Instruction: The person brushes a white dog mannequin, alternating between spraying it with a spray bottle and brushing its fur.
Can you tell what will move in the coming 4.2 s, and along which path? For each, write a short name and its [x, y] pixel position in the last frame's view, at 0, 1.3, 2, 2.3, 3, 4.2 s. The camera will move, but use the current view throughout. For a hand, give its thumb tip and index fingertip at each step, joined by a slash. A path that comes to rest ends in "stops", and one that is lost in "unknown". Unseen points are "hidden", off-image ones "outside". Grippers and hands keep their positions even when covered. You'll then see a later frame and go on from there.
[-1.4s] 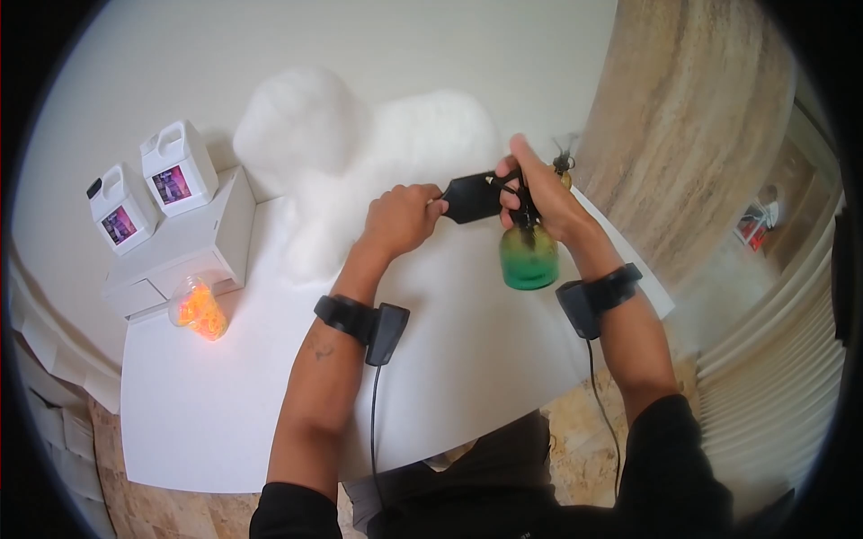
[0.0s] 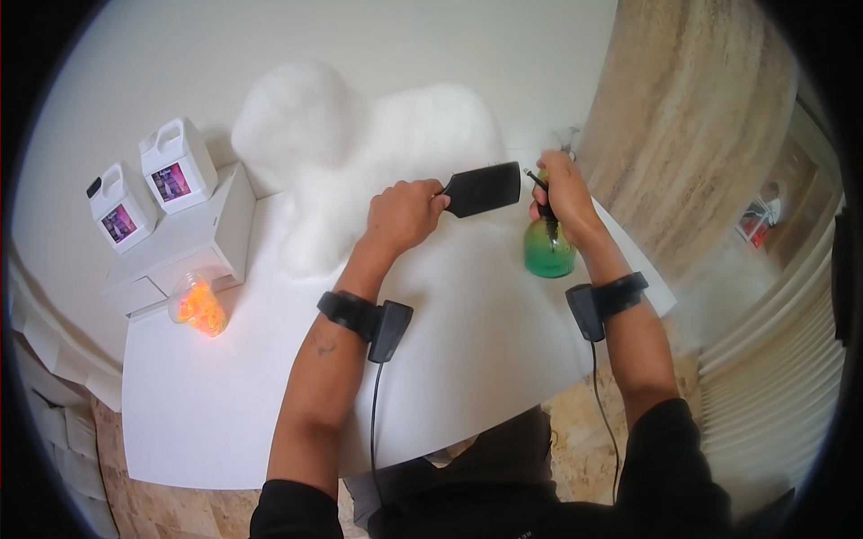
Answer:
black paddle hairbrush: [477, 191] [471, 181] [463, 170] [455, 220] [486, 186] [488, 232]
green glass spray bottle: [547, 241] [535, 240] [550, 242] [566, 251] [582, 264] [586, 221]
left hand: [442, 199]/[435, 200] [437, 191]/[431, 190] [426, 188]/[417, 193] [419, 222]/[410, 225] [453, 195]/[443, 202] [456, 231]/[444, 234]
right hand: [547, 151]/[539, 174] [526, 133]/[514, 164] [552, 143]/[533, 168] [568, 152]/[548, 176] [582, 169]/[563, 193] [578, 118]/[553, 146]

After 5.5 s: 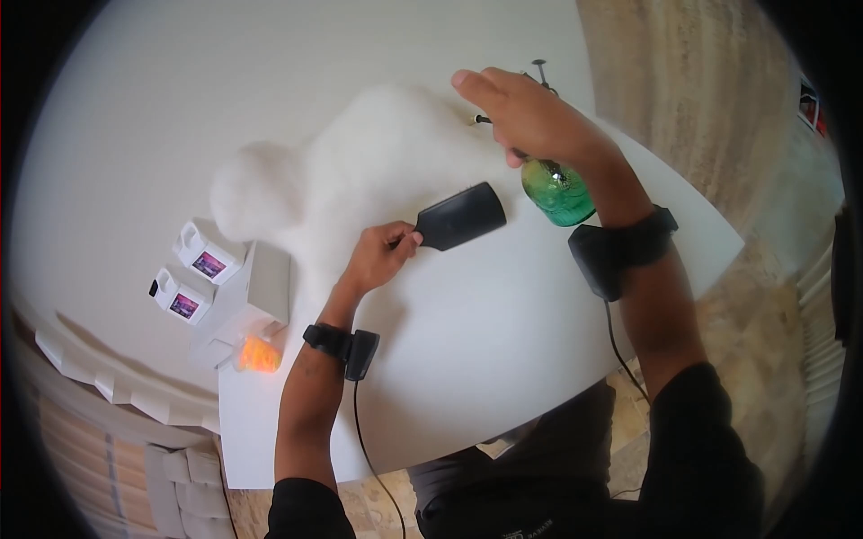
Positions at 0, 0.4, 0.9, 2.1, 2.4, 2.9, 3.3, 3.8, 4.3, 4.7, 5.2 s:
black paddle hairbrush: [454, 220] [412, 186] [421, 223] [368, 227] [380, 263] [353, 252] [351, 263] [335, 259] [317, 262] [294, 253] [315, 281]
green glass spray bottle: [556, 186] [535, 194] [520, 198] [505, 209] [499, 215] [421, 247] [428, 240] [421, 242] [413, 235] [399, 237] [366, 250]
left hand: [415, 235]/[413, 241] [378, 215]/[379, 226] [385, 249]/[385, 256] [337, 255]/[341, 262] [347, 286]/[349, 292] [325, 280]/[326, 278] [321, 278]/[322, 289] [308, 276]/[306, 290] [291, 279]/[289, 285] [271, 265]/[266, 274] [292, 286]/[285, 292]
right hand: [455, 80]/[481, 109] [428, 102]/[449, 128] [425, 119]/[437, 139] [399, 125]/[423, 152] [399, 133]/[421, 158] [332, 176]/[356, 201] [334, 171]/[359, 197] [320, 173]/[358, 202] [312, 155]/[356, 191] [314, 157]/[347, 190] [283, 185]/[315, 207]

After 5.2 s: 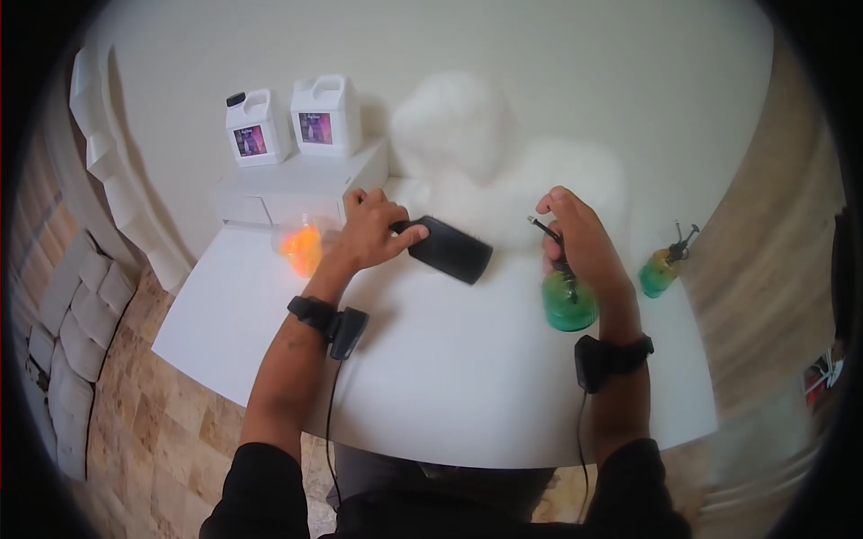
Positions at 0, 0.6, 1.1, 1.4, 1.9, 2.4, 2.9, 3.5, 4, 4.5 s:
black paddle hairbrush: [444, 247] [459, 222] [453, 209] [444, 258] [446, 256] [441, 259] [448, 249] [452, 252] [459, 223] [458, 217]
left hand: [424, 235]/[401, 229] [434, 210]/[409, 209] [429, 201]/[405, 202] [427, 234]/[399, 235] [429, 233]/[403, 227] [425, 239]/[396, 235] [432, 228]/[405, 222] [434, 238]/[408, 229] [439, 213]/[413, 206] [438, 210]/[414, 208]
right hand: [553, 187]/[541, 217] [562, 194]/[548, 227] [554, 194]/[538, 223] [551, 196]/[536, 223] [545, 216]/[540, 233] [551, 212]/[547, 234] [559, 209]/[552, 231] [563, 200]/[554, 226] [568, 204]/[556, 219] [578, 195]/[561, 216]

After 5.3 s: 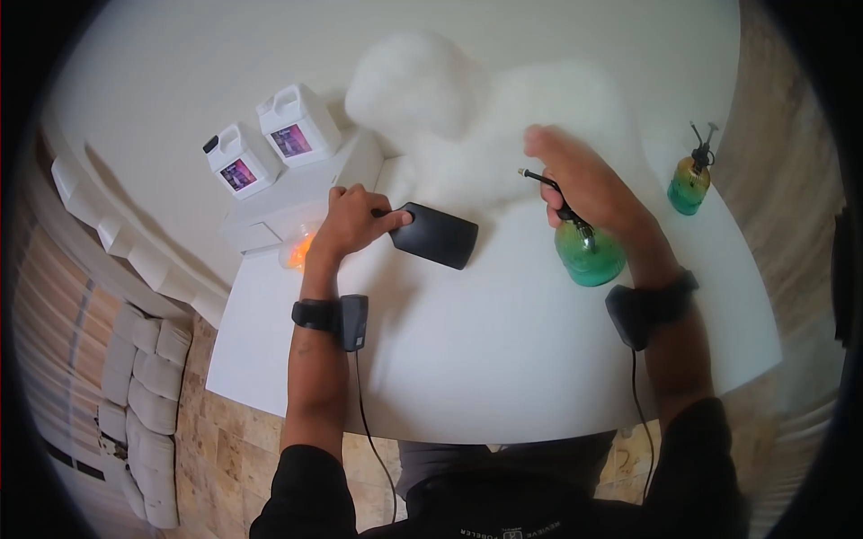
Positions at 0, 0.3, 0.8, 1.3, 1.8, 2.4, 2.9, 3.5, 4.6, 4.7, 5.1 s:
black paddle hairbrush: [430, 233] [439, 191] [431, 203] [405, 215] [418, 201] [386, 264] [437, 190] [411, 255] [412, 236] [424, 211] [423, 223]
left hand: [407, 215]/[383, 216] [408, 186]/[386, 185] [400, 191]/[380, 195] [378, 200]/[357, 216] [392, 196]/[367, 199] [363, 249]/[342, 258] [407, 186]/[390, 190] [383, 244]/[363, 239] [386, 229]/[365, 233] [395, 208]/[377, 212] [399, 216]/[375, 219]
right hand: [528, 124]/[534, 169] [525, 127]/[531, 172] [524, 128]/[537, 173] [527, 126]/[536, 171] [520, 131]/[532, 174] [517, 134]/[528, 178] [523, 124]/[532, 171] [519, 140]/[535, 182] [517, 164]/[528, 191] [512, 149]/[523, 180] [512, 142]/[530, 178]

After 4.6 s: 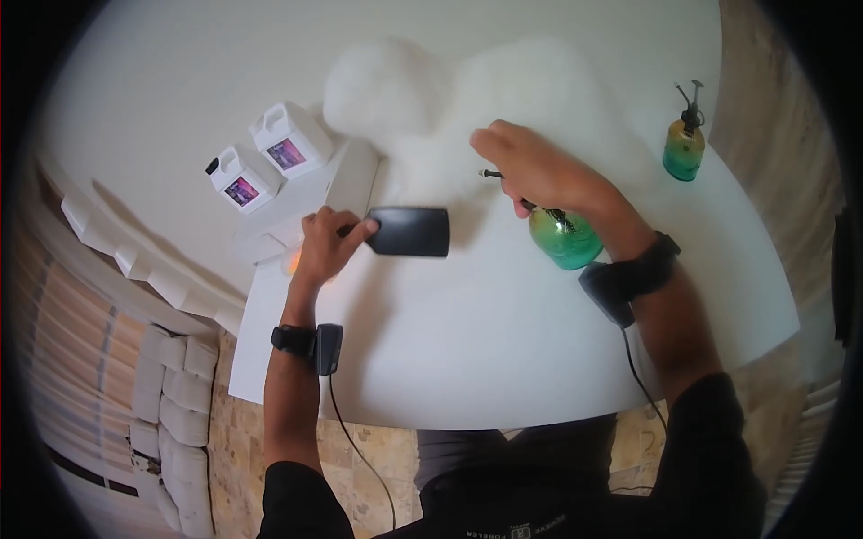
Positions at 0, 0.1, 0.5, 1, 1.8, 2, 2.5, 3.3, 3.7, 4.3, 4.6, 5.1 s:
black paddle hairbrush: [403, 232] [410, 206] [413, 218] [414, 197] [418, 197] [417, 215] [417, 196] [436, 181] [426, 231] [446, 202] [448, 231] [453, 206]
green glass spray bottle: [562, 232] [560, 232] [567, 228] [566, 232] [553, 225] [559, 219] [558, 220] [568, 215] stops
left hand: [375, 227]/[359, 233] [381, 207]/[367, 213] [387, 214]/[367, 219] [381, 195]/[367, 198] [387, 195]/[373, 198] [388, 208]/[372, 214] [385, 192]/[371, 196] [405, 178]/[388, 182] [399, 228]/[380, 230] [421, 201]/[398, 208] [421, 227]/[401, 240] [428, 201]/[410, 216]
right hand: [482, 148]/[502, 174] [470, 134]/[492, 164] [467, 127]/[498, 161] [471, 134]/[498, 167] [476, 111]/[490, 156] [488, 97]/[497, 145] [496, 112]/[503, 144] [495, 96]/[508, 141] [492, 100]/[510, 144] [491, 97]/[501, 130] [488, 106]/[506, 148] [497, 98]/[504, 136]

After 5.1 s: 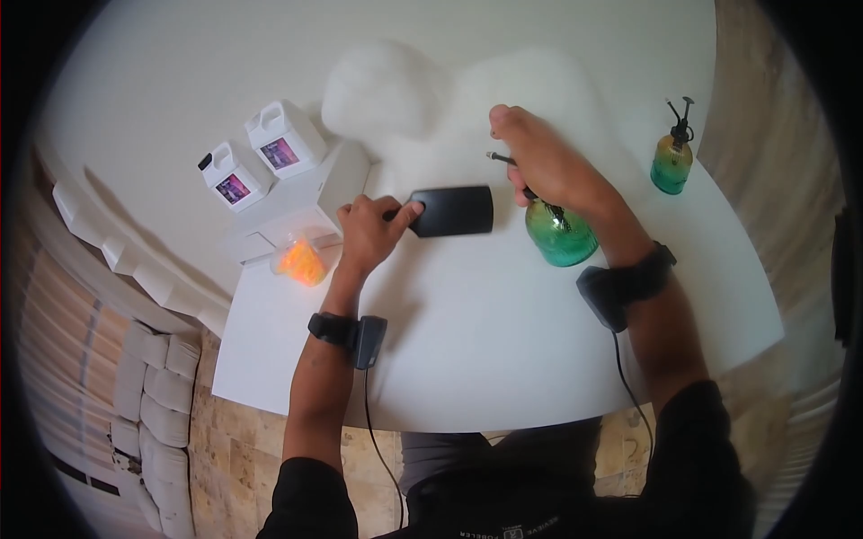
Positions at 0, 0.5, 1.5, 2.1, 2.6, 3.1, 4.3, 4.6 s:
black paddle hairbrush: [445, 212] [441, 184] [450, 228] [428, 183] [442, 219] [441, 242] [435, 200] [441, 234]
left hand: [420, 206]/[401, 220] [412, 183]/[396, 200] [425, 213]/[400, 229] [400, 184]/[383, 196] [414, 211]/[395, 221] [417, 225]/[395, 226] [403, 202]/[386, 199] [414, 225]/[397, 227]
right hand: [496, 107]/[500, 144] [494, 102]/[492, 142] [489, 129]/[505, 160] [488, 120]/[505, 157] [482, 132]/[501, 168] [505, 135]/[508, 156] [485, 135]/[497, 165] [486, 150]/[490, 169]

